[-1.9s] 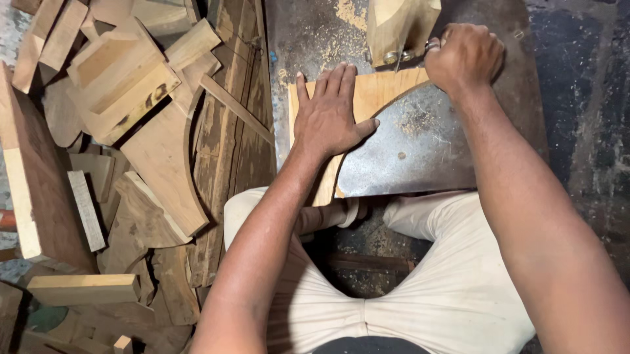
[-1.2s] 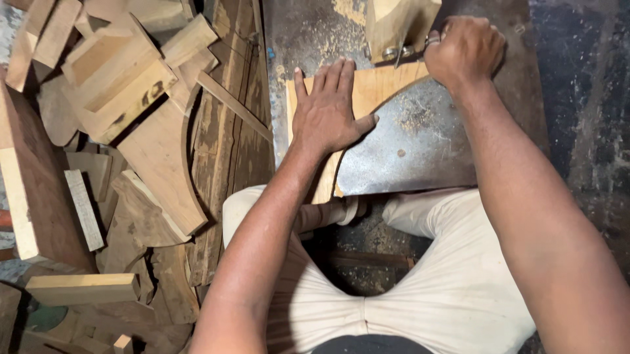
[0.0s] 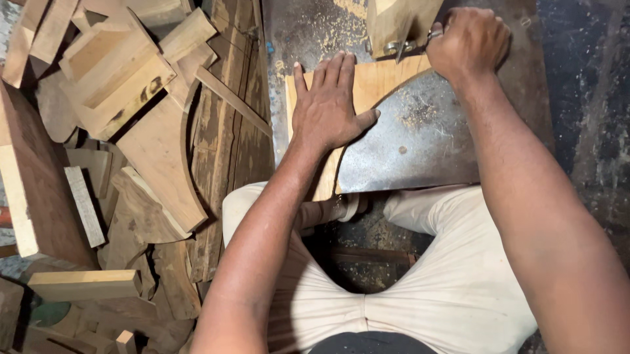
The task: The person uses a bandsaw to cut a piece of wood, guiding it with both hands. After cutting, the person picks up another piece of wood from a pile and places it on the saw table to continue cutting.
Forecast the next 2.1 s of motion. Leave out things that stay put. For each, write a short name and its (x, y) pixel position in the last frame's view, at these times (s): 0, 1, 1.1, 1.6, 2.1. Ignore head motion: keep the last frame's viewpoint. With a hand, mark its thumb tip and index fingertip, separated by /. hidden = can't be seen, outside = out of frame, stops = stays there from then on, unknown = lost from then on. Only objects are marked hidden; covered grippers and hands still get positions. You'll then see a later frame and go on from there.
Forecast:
right hand: (459, 30)/(451, 39) (463, 31)/(456, 29) (461, 30)/(457, 26) (461, 27)/(457, 29) (462, 31)/(461, 7)

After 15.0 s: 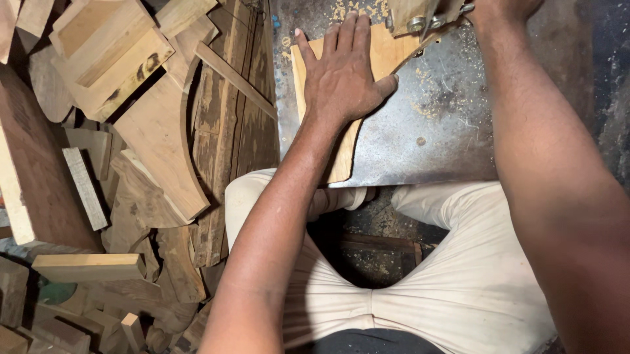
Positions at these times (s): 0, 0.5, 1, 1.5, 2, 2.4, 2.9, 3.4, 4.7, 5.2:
curved light wooden board: (345, 83) (335, 77) (342, 81) (344, 76) (339, 64) (339, 65) (348, 100) (352, 83) (352, 71) (353, 71)
small tapered wooden offcut: hidden hidden hidden (459, 34) (463, 64) (459, 78) (466, 79) (461, 83) (459, 80) (462, 78)
left hand: (390, 81)/(357, 15) (381, 61)/outside (386, 76)/(347, 12) (386, 74)/(347, 8) (382, 62)/outside (379, 64)/(348, 1) (396, 97)/(365, 27) (398, 86)/(369, 15) (399, 67)/(363, 1) (403, 68)/(364, 1)

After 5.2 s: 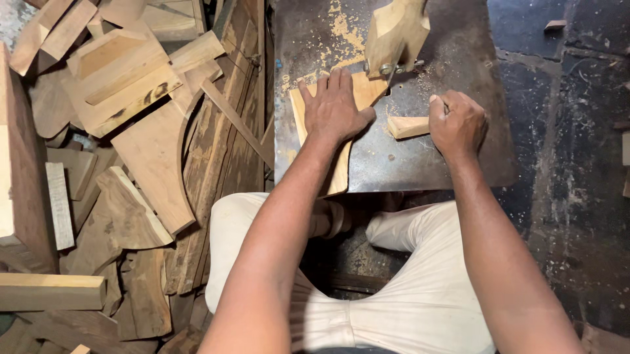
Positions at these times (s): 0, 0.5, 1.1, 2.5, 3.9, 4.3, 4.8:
curved light wooden board: (332, 116) (331, 113) (321, 131) (325, 131) stops
small tapered wooden offcut: (412, 126) (411, 126) (415, 133) (438, 172) hidden hidden hidden
left hand: (369, 115)/(341, 69) (369, 110)/(337, 64) (359, 122)/(323, 79) (360, 117)/(324, 77) (363, 113)/(329, 72) stops
right hand: (437, 98)/(442, 108) (435, 98)/(440, 106) (426, 142)/(437, 122) (436, 199)/(429, 191) (506, 247)/(491, 239) (564, 179)/(566, 173) (431, 273)/(426, 274)

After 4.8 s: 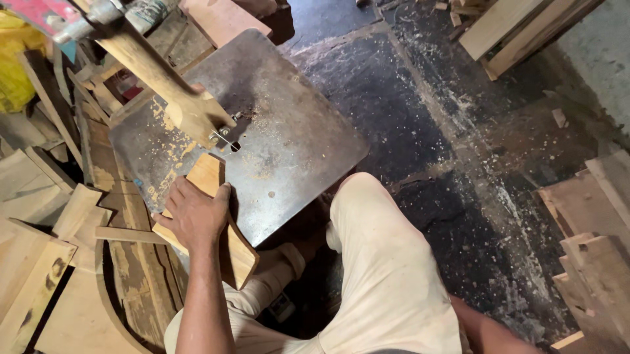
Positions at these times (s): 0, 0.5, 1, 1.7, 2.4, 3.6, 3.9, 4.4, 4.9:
curved light wooden board: (208, 218) (207, 228) (220, 230) (200, 237) (216, 212) (240, 176) (225, 186) stops
left hand: (228, 188)/(178, 179) (219, 205)/(170, 196) (178, 229)/(169, 237) (166, 275)/(179, 268) outside outside outside outside outside
right hand: (405, 257)/(404, 260) (426, 198)/(425, 193) (281, 265)/(267, 231) (261, 259)/(238, 220) (270, 234)/(258, 211) (293, 185)/(298, 177) (287, 199)/(287, 186) (289, 198)/(288, 186) (282, 202)/(284, 189)

